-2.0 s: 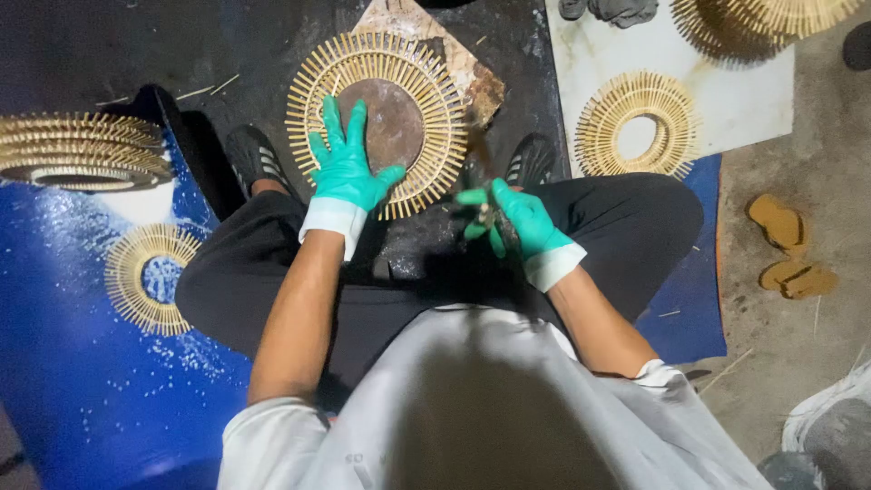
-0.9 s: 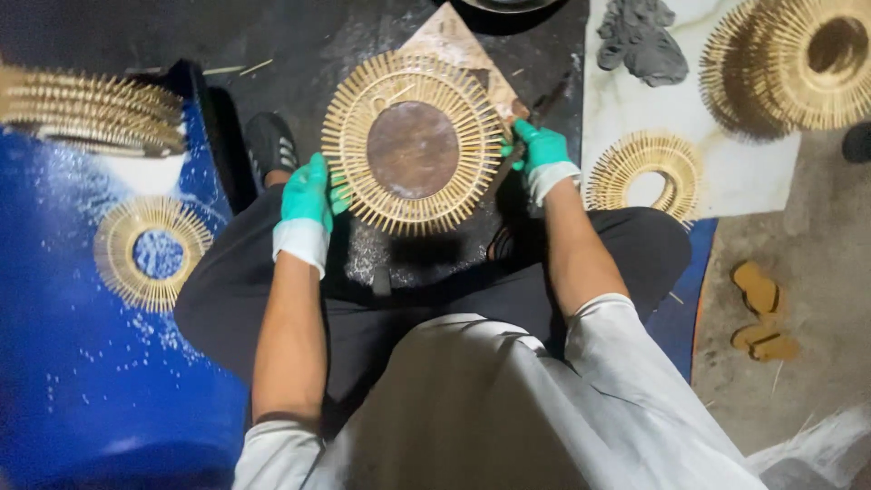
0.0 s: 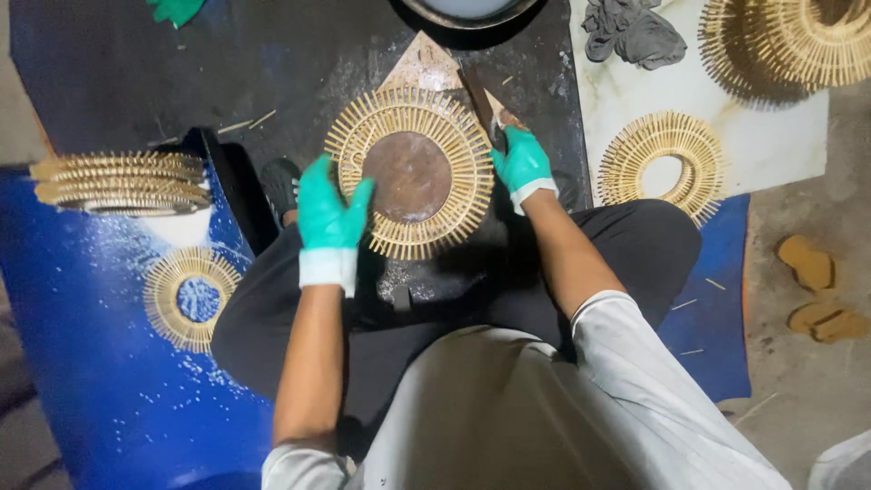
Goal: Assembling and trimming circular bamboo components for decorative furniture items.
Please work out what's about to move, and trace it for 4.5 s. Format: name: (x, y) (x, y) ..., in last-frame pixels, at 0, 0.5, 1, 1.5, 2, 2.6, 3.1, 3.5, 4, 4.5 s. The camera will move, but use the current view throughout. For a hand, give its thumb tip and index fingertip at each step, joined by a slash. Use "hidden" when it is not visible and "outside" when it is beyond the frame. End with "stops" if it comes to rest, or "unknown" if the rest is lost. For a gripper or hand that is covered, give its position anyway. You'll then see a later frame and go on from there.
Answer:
spoked bamboo ring: (408, 173) (417, 177) (430, 167) (439, 165) (540, 147) (389, 179) (391, 171) (393, 172) (388, 155) (381, 131)
round rusty metal disc: (406, 177) (423, 180) (433, 169) (464, 163) (523, 153) (388, 185) (397, 170) (388, 170) (388, 151) (387, 130)
long dark metal knife: (487, 114) hidden hidden hidden hidden (476, 96) (489, 91) (502, 90) (517, 98) (564, 239)
left hand: (371, 187)/(328, 158) (415, 191)/(357, 125) (392, 168)/(326, 148) (391, 185)/(418, 175) (540, 177)/(532, 136) (393, 195)/(383, 177) (417, 216)/(418, 140) (422, 203)/(402, 125) (417, 179)/(381, 114) (423, 156)/(368, 102)
right hand: (494, 148)/(508, 126) (417, 107)/(447, 98) (446, 132)/(476, 120) (481, 115)/(477, 118) (528, 102)/(511, 109) (477, 137)/(494, 111) (488, 118)/(520, 96) (501, 114)/(524, 109) (510, 111)/(520, 100) (569, 181)/(579, 130)

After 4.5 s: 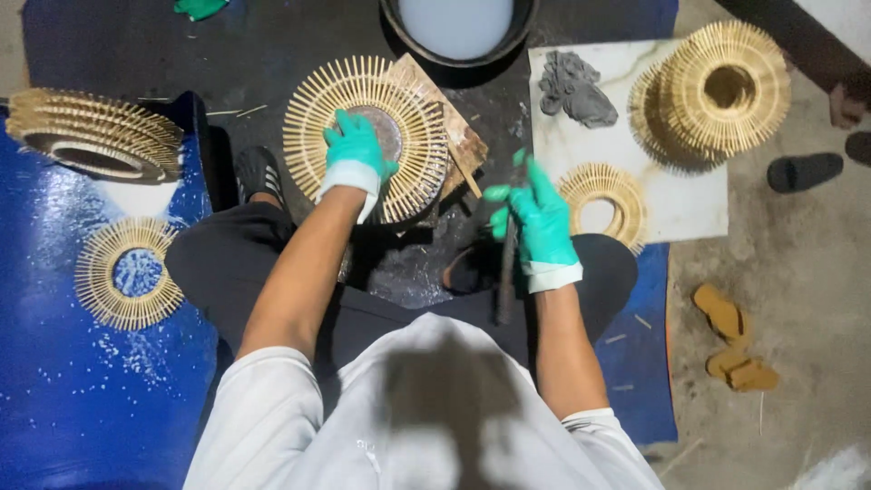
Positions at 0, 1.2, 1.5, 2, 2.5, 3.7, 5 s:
spoked bamboo ring: (365, 140) (374, 137) (374, 141) (381, 142) (380, 139) (386, 139) (391, 138)
round rusty metal disc: (370, 140) (377, 136) (377, 138) (384, 139) (382, 136) (389, 136) (394, 135)
long dark metal knife: (510, 242) (481, 236) (478, 230) (482, 230) (486, 227) (489, 229) (494, 231)
left hand: (397, 169)/(359, 114) (413, 167)/(406, 101) (409, 179)/(411, 110) (416, 173)/(419, 119) (414, 173)/(415, 107) (424, 173)/(426, 116) (422, 181)/(427, 110)
right hand: (519, 187)/(529, 151) (475, 210)/(474, 196) (475, 207)/(477, 190) (474, 206)/(476, 189) (479, 206)/(482, 188) (481, 205)/(485, 186) (488, 206)/(492, 188)

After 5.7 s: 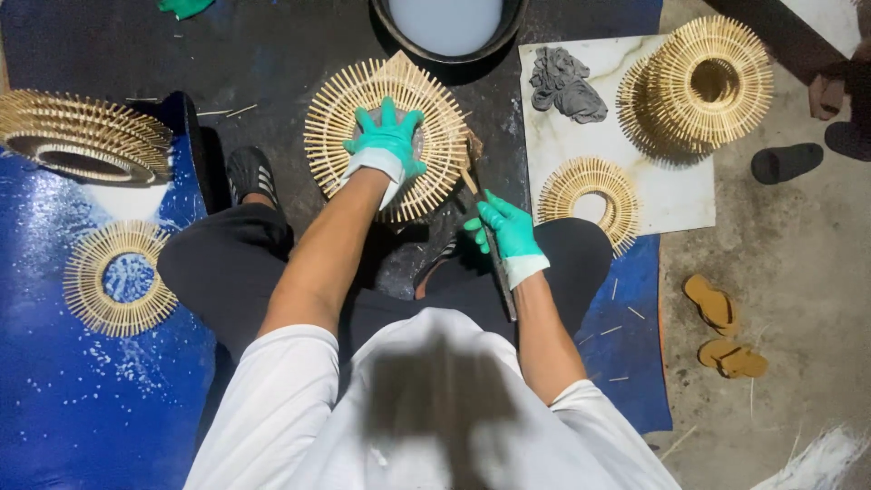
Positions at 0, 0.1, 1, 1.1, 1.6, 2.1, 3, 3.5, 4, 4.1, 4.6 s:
spoked bamboo ring: (385, 140) (387, 143) (387, 146) (386, 145) (387, 147) (387, 149) (386, 152) (383, 151) stops
round rusty metal disc: (388, 137) (390, 140) (390, 143) (389, 144) (390, 145) (388, 148) (387, 152) stops
left hand: (423, 175)/(423, 118) (422, 179)/(425, 122) (421, 186)/(420, 118) (420, 185)/(421, 120) (424, 183)/(422, 125) (427, 182)/(419, 123) (414, 193)/(413, 122) (415, 187)/(416, 130) (405, 199)/(406, 126) (407, 199)/(412, 128) (410, 188)/(411, 129)

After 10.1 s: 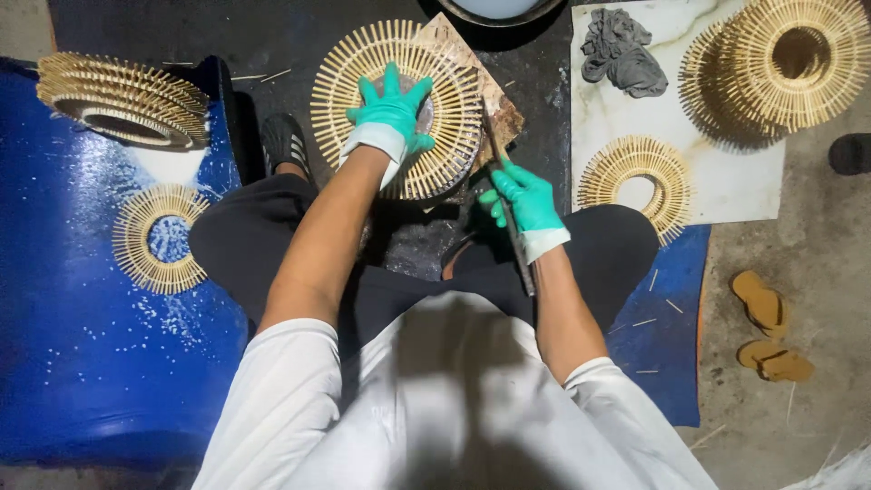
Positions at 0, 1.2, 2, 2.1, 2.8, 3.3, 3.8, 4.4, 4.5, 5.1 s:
round rusty metal disc: (397, 109) (389, 116) (378, 106) (377, 106) (391, 108) (399, 104) (400, 104) (407, 103) (410, 105) (409, 111)
long dark metal knife: (506, 199) (505, 201) (499, 211) (500, 206) (494, 215) (491, 208) (493, 201) stops
left hand: (430, 151)/(429, 81) (404, 163)/(431, 88) (421, 145)/(407, 64) (420, 145)/(406, 62) (424, 146)/(412, 66) (431, 147)/(434, 81) (421, 153)/(412, 63) (401, 140)/(378, 87) (416, 138)/(377, 94) (411, 147)/(382, 107)

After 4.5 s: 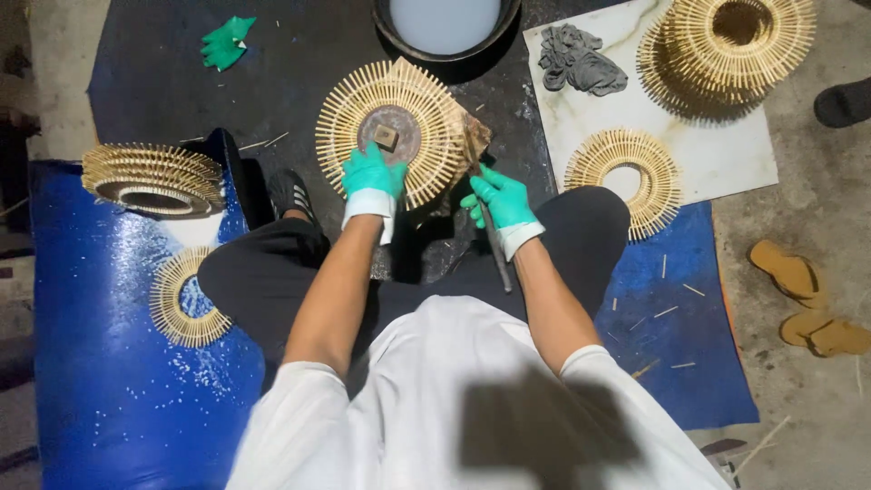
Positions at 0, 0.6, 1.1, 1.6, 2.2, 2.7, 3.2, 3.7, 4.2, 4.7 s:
spoked bamboo ring: (392, 136) (389, 140) (394, 144) (410, 137) (408, 103) (566, 134) (608, 172) stops
spoked bamboo ring: (195, 297) (195, 297) (195, 297) (195, 297) (195, 297) (182, 293) (171, 290) (160, 287) (161, 267) (173, 262)
round rusty metal disc: (389, 137) (390, 143) (397, 160) stops
long dark metal knife: (487, 207) (490, 205) (498, 211) (506, 209) (469, 241) (417, 250) (444, 228) (469, 207) (505, 184) (530, 186)
left hand: (406, 167)/(366, 139) (404, 176)/(372, 149) (374, 182)/(340, 160) (357, 195)/(350, 182) (353, 169)/(347, 154) (524, 139)/(527, 128) (462, 121)/(458, 107) (179, 309)/(147, 320) (212, 316)/(216, 334) (208, 288)/(209, 292)
right hand: (478, 179)/(478, 167) (479, 181)/(478, 167) (487, 186)/(485, 172) (498, 187)/(499, 175) (468, 188)/(462, 192) (450, 209)/(429, 194) (443, 205)/(439, 204) (468, 173)/(461, 177) (499, 160)/(494, 165) (525, 164)/(519, 169)

